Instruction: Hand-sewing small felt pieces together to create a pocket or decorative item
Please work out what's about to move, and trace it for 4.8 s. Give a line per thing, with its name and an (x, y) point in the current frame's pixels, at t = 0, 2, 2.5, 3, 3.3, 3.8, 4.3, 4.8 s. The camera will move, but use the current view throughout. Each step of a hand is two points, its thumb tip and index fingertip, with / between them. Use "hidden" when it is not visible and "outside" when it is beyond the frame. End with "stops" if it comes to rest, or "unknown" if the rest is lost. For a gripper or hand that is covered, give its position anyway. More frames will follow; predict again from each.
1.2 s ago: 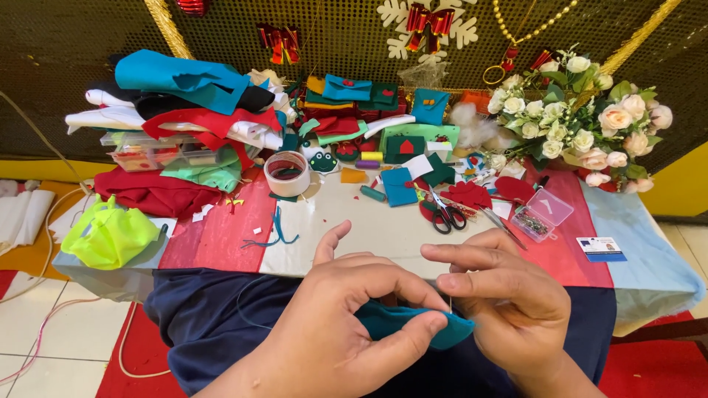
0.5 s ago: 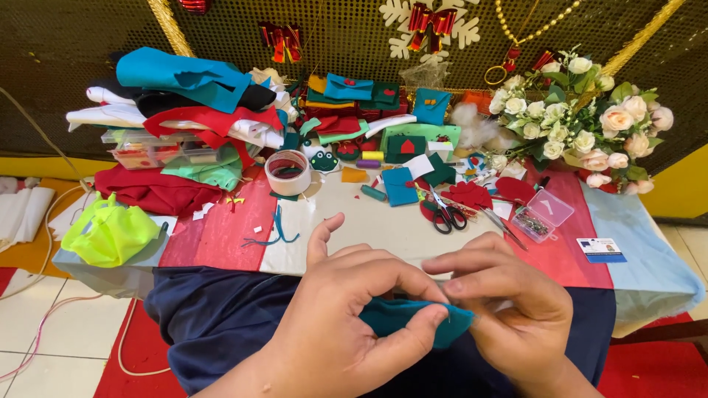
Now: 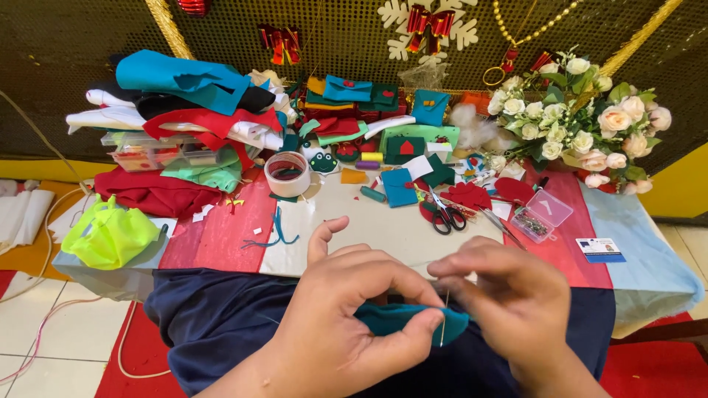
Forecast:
teal felt piece: (403, 318) (273, 246) (257, 238) (355, 235) (404, 293) (408, 288) (410, 290) (412, 293)
sewing needle with thread: (445, 317) hidden hidden hidden hidden (445, 324) (443, 307) (438, 304)
left hand: (432, 327)/(422, 316) (269, 193)/(257, 191) (245, 178)/(235, 180) (356, 240)/(348, 224) (421, 304)/(405, 300) (420, 313)/(413, 305) stops

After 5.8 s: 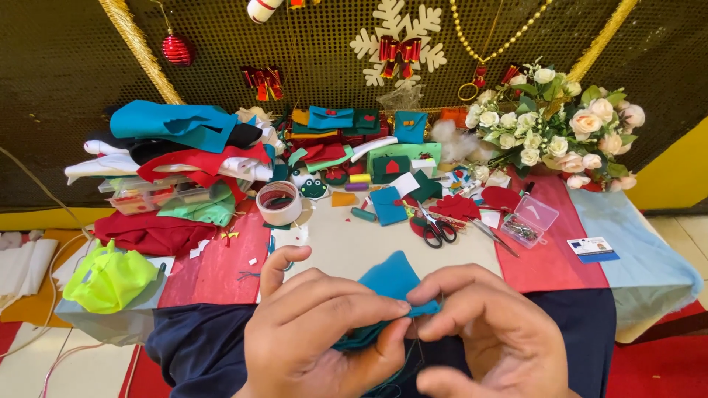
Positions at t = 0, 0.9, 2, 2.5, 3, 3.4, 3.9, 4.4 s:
teal felt piece: (389, 290) (394, 298) (365, 370) (341, 371) (369, 331) (412, 334) (401, 328) (421, 369)
left hand: (396, 320)/(397, 314) (409, 336)/(406, 336) (334, 377)/(341, 360) (300, 372)/(306, 356) (378, 310)/(374, 281) (420, 333)/(401, 300) (411, 336)/(401, 307) (398, 391)/(402, 389)
right hand: (421, 378)/(431, 337) (446, 312)/(419, 317) unknown

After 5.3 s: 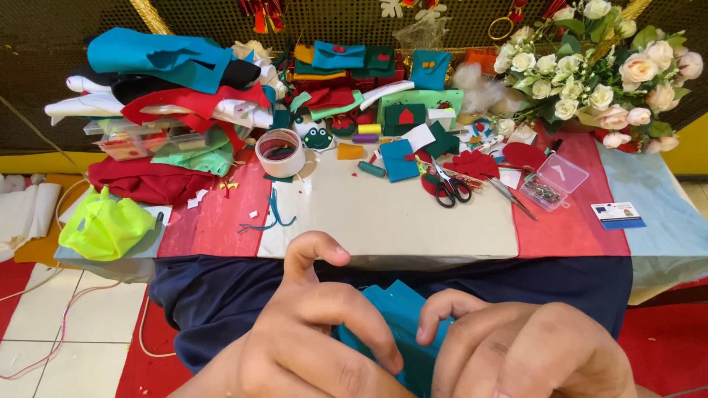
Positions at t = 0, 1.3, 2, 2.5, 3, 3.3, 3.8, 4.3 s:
teal felt piece: (400, 326) (397, 328) (398, 292) (343, 283) (382, 310) (387, 311) (381, 317) (399, 315)
sewing needle with thread: hidden (378, 308) hidden hidden (392, 239) (398, 247) (402, 250) (407, 253)
left hand: (384, 370)/outside (370, 347)/(355, 334) (366, 287)/(363, 275) (318, 223)/(314, 210) (375, 277)/(375, 267) (375, 282)/(380, 275) (376, 282)/(377, 275) (385, 285)/(384, 272)
right hand: (548, 388)/(531, 389) (433, 329)/(413, 281) (413, 253)/(392, 242) (395, 281)/(408, 205) (434, 290)/(453, 225) (431, 278)/(451, 227) (422, 282)/(426, 218) (414, 285)/(423, 282)

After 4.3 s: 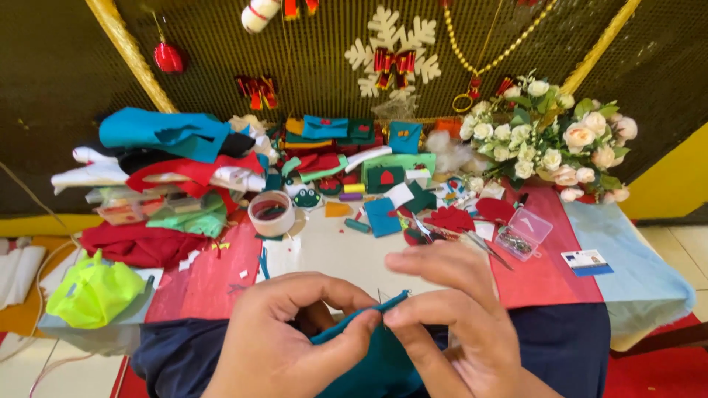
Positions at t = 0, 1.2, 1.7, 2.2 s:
teal felt piece: (376, 354) (250, 266) (232, 269) (328, 283)
left hand: (364, 328)/(363, 316) (234, 224)/(223, 222) (219, 221)/(209, 223) (324, 266)/(324, 248)

